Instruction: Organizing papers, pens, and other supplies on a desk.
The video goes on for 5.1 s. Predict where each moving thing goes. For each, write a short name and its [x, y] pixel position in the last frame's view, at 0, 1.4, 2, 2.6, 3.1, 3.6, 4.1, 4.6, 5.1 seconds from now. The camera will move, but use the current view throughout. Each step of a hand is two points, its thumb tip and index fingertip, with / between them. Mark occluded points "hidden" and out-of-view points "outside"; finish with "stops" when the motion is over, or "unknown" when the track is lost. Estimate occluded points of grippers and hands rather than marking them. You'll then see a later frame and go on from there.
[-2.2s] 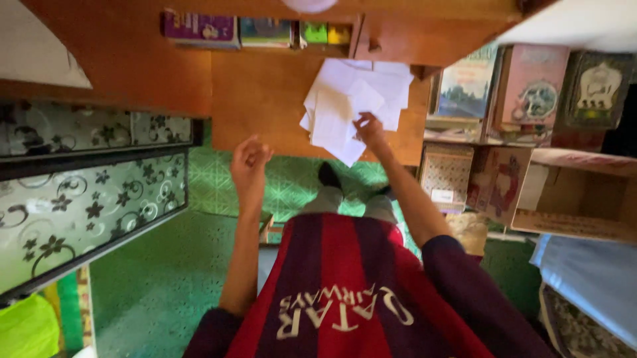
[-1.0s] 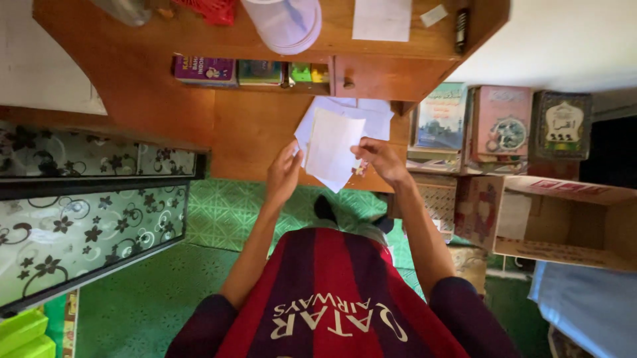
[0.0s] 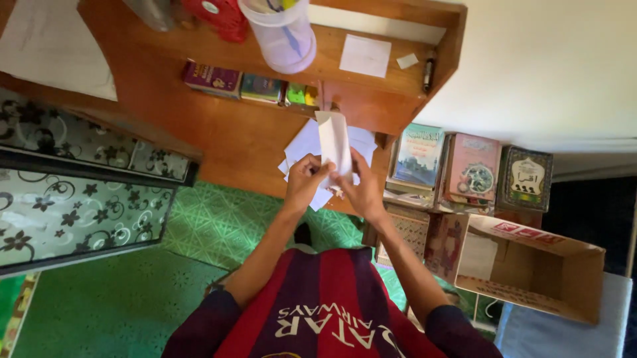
folded white sheet with faint handwriting: [334, 144] [319, 146] [326, 148] [290, 148] [299, 146] [337, 162] [422, 184] [506, 231] [547, 264]
left hand: [332, 165]/[324, 172] [265, 141]/[268, 145] [279, 150]/[281, 150] [301, 155]/[310, 144] [293, 145]/[305, 136] [321, 160]/[331, 167] [391, 170]/[396, 167] [456, 230]/[458, 227] [517, 259]/[513, 253]
right hand: [333, 175]/[346, 147] [368, 164]/[357, 169] [369, 172]/[362, 171] [319, 172]/[316, 154] [318, 169]/[327, 147] [376, 180]/[375, 177] [451, 210]/[446, 210] [550, 247]/[545, 243] [579, 277]/[572, 274]

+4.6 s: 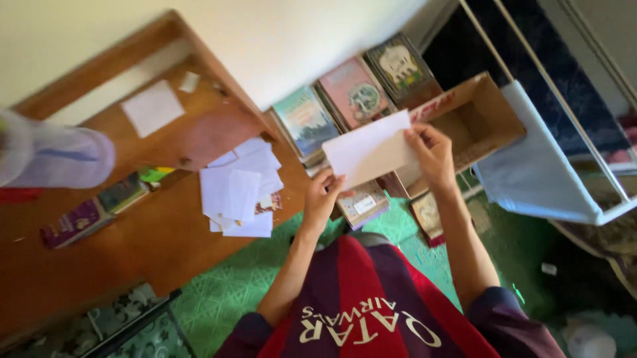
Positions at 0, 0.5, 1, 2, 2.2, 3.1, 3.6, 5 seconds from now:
folded white sheet with faint handwriting: [370, 150] [437, 130] [409, 142] [416, 147] stops
folded white sheet with Arabic calligraphy: [215, 192] [215, 192] [215, 192] [215, 192] [215, 192] [215, 192] [205, 183] [176, 196]
left hand: [343, 178]/[345, 171] [407, 153]/[404, 148] [397, 134]/[393, 130] [373, 138]/[369, 134] [345, 144]/[342, 141] [161, 244]/[166, 237] [124, 283]/[129, 277] [211, 211]/[193, 196]
right hand: [408, 133]/[405, 131] [466, 118]/[463, 119] [425, 127]/[424, 127] [440, 105]/[440, 110] [430, 101]/[430, 107] [247, 171]/[249, 170] [217, 185]/[230, 168] [215, 208]/[221, 203]

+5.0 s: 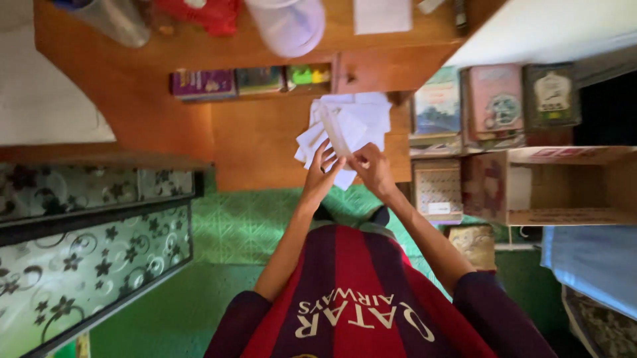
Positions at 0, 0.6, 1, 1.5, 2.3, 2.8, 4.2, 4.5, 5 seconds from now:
folded white sheet with Arabic calligraphy: [334, 131] [403, 125] [405, 116] [434, 119] [457, 121] [438, 125] [379, 155] [414, 162] [497, 167]
left hand: [343, 159]/[329, 138] [383, 146]/[394, 145] [357, 139]/[362, 136] [378, 141]/[383, 139] [412, 144]/[417, 142] [423, 150]/[426, 139] [356, 177]/[354, 172] [390, 181]/[388, 174] [479, 182]/[477, 177]
right hand: [349, 159]/[354, 157] [395, 159]/[401, 158] [455, 134]/[455, 139] [492, 133]/[487, 140] [513, 135]/[506, 137] [445, 161]/[449, 156] [425, 160]/[422, 157] [467, 173]/[461, 170] [564, 185]/[553, 180]

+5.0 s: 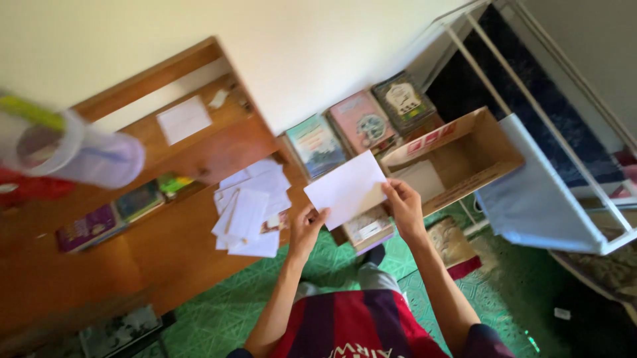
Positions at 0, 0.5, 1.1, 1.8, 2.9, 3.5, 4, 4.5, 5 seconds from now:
folded white sheet with Arabic calligraphy: [347, 189] [421, 156] [403, 183] [407, 176] [417, 175] stops
left hand: [328, 211]/[328, 207] [412, 175]/[400, 165] [416, 173]/[406, 168] [414, 175]/[405, 171] [334, 176]/[322, 168] [256, 217]/[241, 209] [256, 229]/[237, 213] [255, 229]/[236, 216] [243, 227]/[240, 215]
right hand: [387, 185]/[381, 184] [449, 148]/[448, 150] [421, 172]/[423, 171] [426, 159]/[426, 156] [379, 146]/[378, 131] [306, 166]/[304, 149] [265, 184]/[265, 169] [258, 192]/[258, 178] [259, 198]/[259, 185]

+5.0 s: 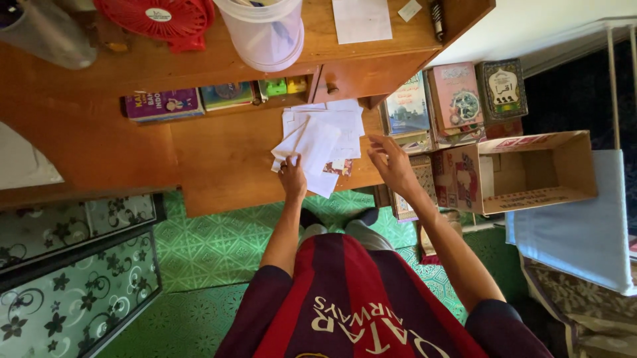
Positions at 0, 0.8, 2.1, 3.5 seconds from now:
narrow folded white paper: [317, 146] [317, 134] [316, 141] [303, 132]
left hand: [299, 166]/[299, 153] [332, 158]/[318, 139] [305, 162]/[307, 159] [309, 174]/[307, 151]
right hand: [369, 151]/[371, 136] [408, 168]/[411, 154] [356, 168]/[355, 154] [323, 182]/[317, 147]

